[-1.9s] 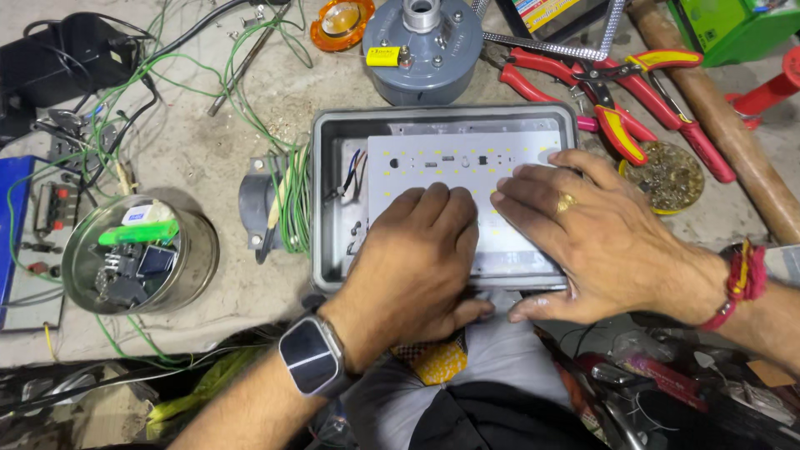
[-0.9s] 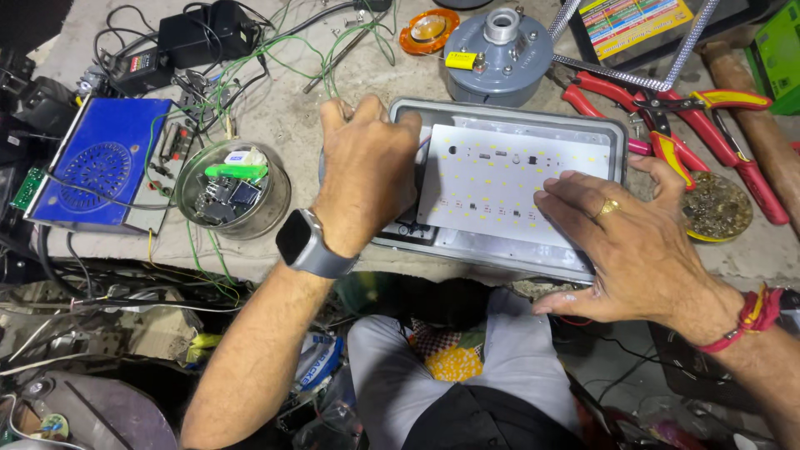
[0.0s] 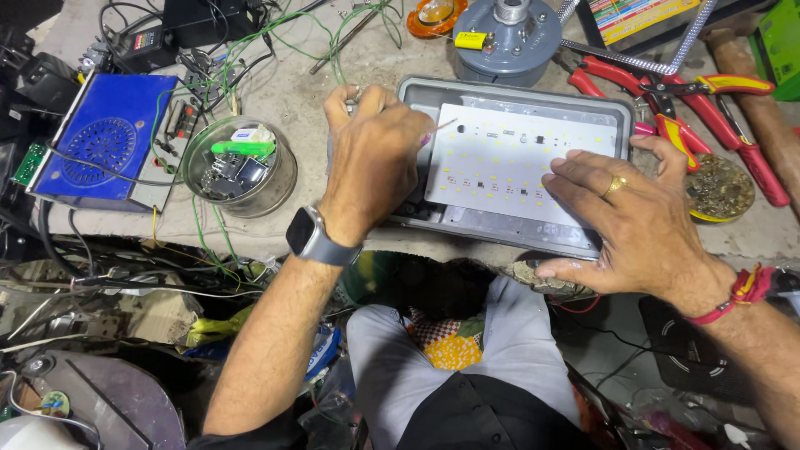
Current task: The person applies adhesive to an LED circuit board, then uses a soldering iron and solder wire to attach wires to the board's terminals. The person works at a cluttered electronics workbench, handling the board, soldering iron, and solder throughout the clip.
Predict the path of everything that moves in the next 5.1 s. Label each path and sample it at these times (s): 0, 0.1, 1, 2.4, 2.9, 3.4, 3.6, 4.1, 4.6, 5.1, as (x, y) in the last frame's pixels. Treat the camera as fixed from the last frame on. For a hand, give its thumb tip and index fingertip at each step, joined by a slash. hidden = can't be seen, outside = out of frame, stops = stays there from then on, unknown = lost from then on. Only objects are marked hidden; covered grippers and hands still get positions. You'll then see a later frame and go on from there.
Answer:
grey floodlight housing with LED board: (510, 169) (510, 169) (509, 169) (533, 177) stops
black cable with red and blue leads: (428, 135) (436, 123) hidden (372, 136) (366, 137) (355, 163) (347, 142) (349, 119) (460, 129) (488, 138)
left hand: (415, 143)/(429, 128) (416, 130)/(431, 119) (384, 150)/(332, 100) (374, 140)/(367, 144) (375, 146)/(372, 163) (350, 167)/(327, 152) (338, 162)/(329, 159) (348, 137)/(339, 130) (448, 145)/(443, 119) (462, 140)/(466, 147)
right hand: (540, 269)/(553, 185) (539, 270)/(553, 185) (408, 143)/(417, 135) (469, 149)/(463, 143) (473, 154)/(468, 147) (466, 144)/(475, 138) (462, 150)/(468, 144) (452, 162)/(470, 144) (477, 71)/(450, 76) outside

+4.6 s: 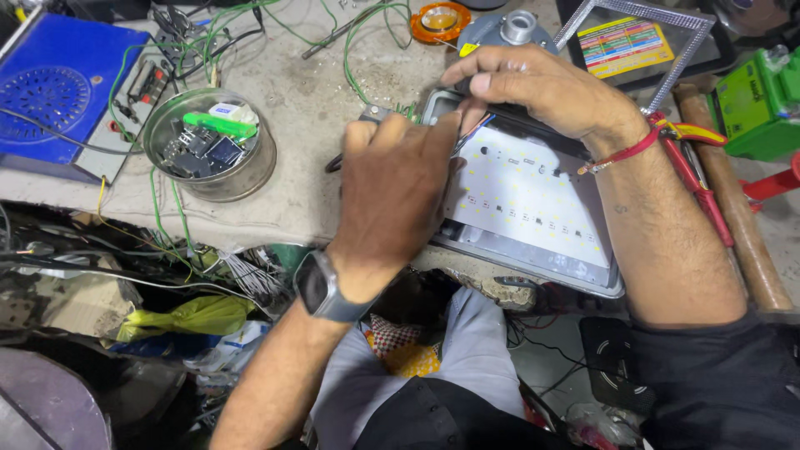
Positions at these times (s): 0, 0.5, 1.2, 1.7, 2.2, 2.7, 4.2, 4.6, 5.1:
black cable with red and blue leads: (464, 141) (483, 154) (449, 145) (420, 159) (419, 161) (436, 163) (458, 150) (466, 137) (503, 132)
left hand: (450, 155)/(448, 129) (458, 152)/(460, 160) (444, 145)/(453, 136) (323, 161)/(332, 123) (341, 136)/(343, 131) (342, 149)/(334, 130) (387, 96)/(383, 86) (404, 117)/(400, 62) (494, 142)/(500, 121)
right hand: (482, 86)/(452, 87) (725, 52)/(713, 50) (498, 169)/(506, 114) (428, 178)/(433, 163) (432, 178)/(432, 168) (451, 174)/(455, 169) (486, 158)/(485, 155) (487, 136)/(496, 124) (599, 97)/(593, 57)

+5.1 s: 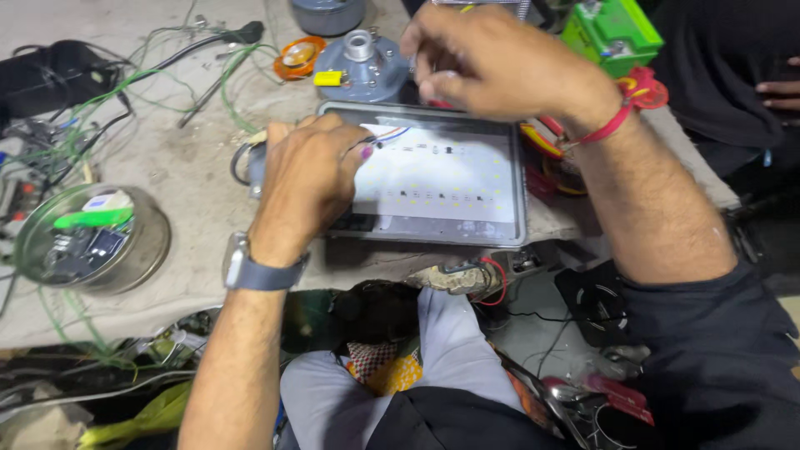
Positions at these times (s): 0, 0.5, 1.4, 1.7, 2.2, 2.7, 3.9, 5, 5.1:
black cable with red and blue leads: (372, 139) (377, 130) (365, 164) (366, 168) (363, 166) (347, 162) (348, 155) (348, 168) (342, 170)
red and yellow wire stripper: (538, 135) (531, 118) (426, 172) (424, 174) (423, 177) (620, 77) (408, 194) (621, 79) (580, 84)
left hand: (368, 150)/(367, 130) (372, 137)/(368, 132) (369, 152)/(369, 138) (371, 155)/(372, 144) (378, 161)/(371, 149) (378, 169)/(361, 152) (355, 157)/(365, 145) (374, 169)/(372, 146) (368, 172)/(358, 146)
right hand: (435, 85)/(416, 53) (531, 168)/(515, 81) (444, 210)/(423, 139) (441, 212)/(423, 145) (433, 211)/(425, 168) (603, 95)/(600, 65) (407, 232)/(418, 178) (580, 94)/(611, 33) (560, 124)/(587, 49)

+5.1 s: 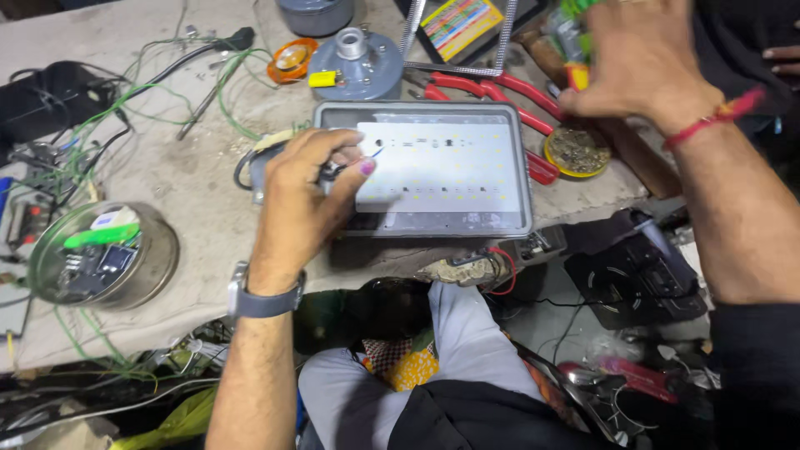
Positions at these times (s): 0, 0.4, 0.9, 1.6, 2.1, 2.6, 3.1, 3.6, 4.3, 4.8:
black cable with red and blue leads: (342, 167) (337, 168) (363, 144) (353, 152) (352, 147) (354, 146) (371, 148) (374, 147) (370, 146) (360, 162)
red and yellow wire stripper: (576, 63) (539, 60) stops
round yellow flux tin: (576, 150) (576, 149) (579, 97) (404, 139) (406, 144) (408, 137) (400, 140) (398, 147) (398, 150) (545, 111)
left hand: (369, 168)/(357, 143) (352, 171)/(345, 162) (363, 148)/(359, 148) (375, 143)/(364, 143) (372, 138)/(365, 138) (374, 143)/(367, 139) (369, 148)/(361, 149) (374, 149)/(364, 149) (375, 146)/(371, 149) (368, 162)/(361, 156)
right hand: (559, 105)/(581, 26) (570, 142)/(553, 85) (556, 148)/(597, 51) (397, 182)/(408, 80) (396, 191)/(409, 95) (396, 182)/(414, 89) (389, 178)/(404, 87) (390, 190)/(398, 100) (391, 188)/(402, 106) (504, 147)/(569, 67)

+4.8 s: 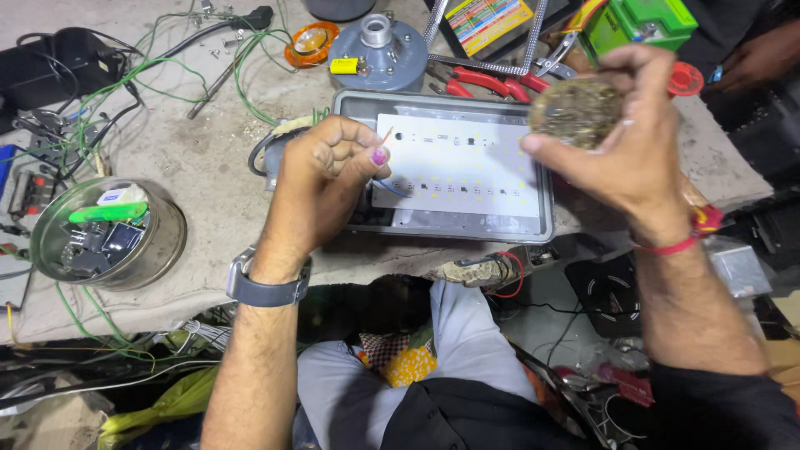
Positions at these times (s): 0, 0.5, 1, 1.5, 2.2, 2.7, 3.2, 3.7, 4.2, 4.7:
black cable with red and blue leads: (378, 155) (372, 174) (365, 183) stops
round yellow flux tin: (575, 116) (617, 168) stops
red solder wire spool: (684, 80) (684, 80) (684, 81) (554, 293) (456, 337) (391, 401) (309, 363) (283, 356) (282, 368) (288, 364)
grey-handled soldering iron: hidden hidden (671, 254) (671, 254) (671, 254) (671, 254) (674, 255) outside (754, 164) (737, 154)
left hand: (385, 156)/(379, 150) (373, 184)/(377, 151) (312, 202)/(274, 179) (536, 326)/(515, 251) (478, 353)/(458, 322) (448, 341)/(441, 334) (361, 299)/(352, 292) (327, 310)/(321, 295) (331, 315)/(322, 301) (342, 314)/(331, 300)
right hand: (527, 150)/(603, 71) (584, 188)/(642, 136) (659, 97)/(699, 68) (548, 338)/(536, 271) (505, 319)/(498, 309) (543, 310)/(530, 289) (699, 267)/(678, 253) outside (760, 152)/(774, 167) (748, 146)/(770, 153)

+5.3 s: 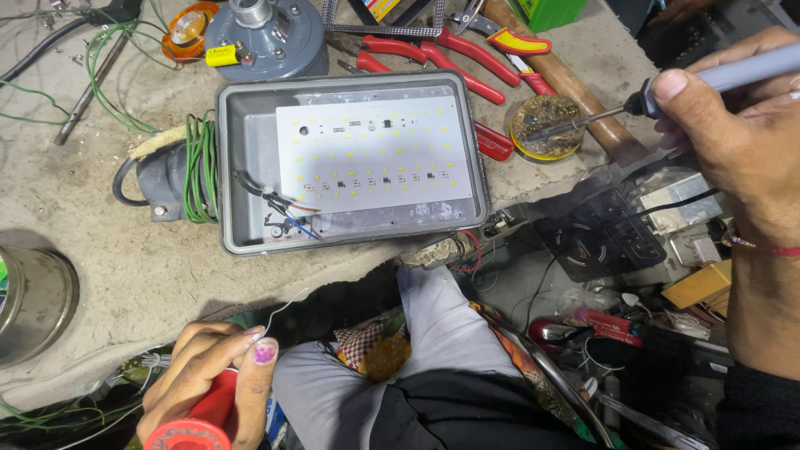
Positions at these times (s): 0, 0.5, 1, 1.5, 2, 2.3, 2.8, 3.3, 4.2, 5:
red solder wire spool: (194, 427) (195, 431) (253, 370) (256, 335) (280, 314) (281, 311) (283, 309) (287, 302) stops
grey-handled soldering iron: (662, 94) (668, 92) (587, 94) (508, 97) (504, 103) stops
left hand: (271, 342)/(257, 331) (276, 339)/(258, 329) (297, 285)/(282, 285) (292, 272)/(275, 273) (304, 259)/(286, 259) (303, 258)/(285, 256) stops
right hand: (668, 84)/(697, 83) (683, 78)/(689, 98) unknown

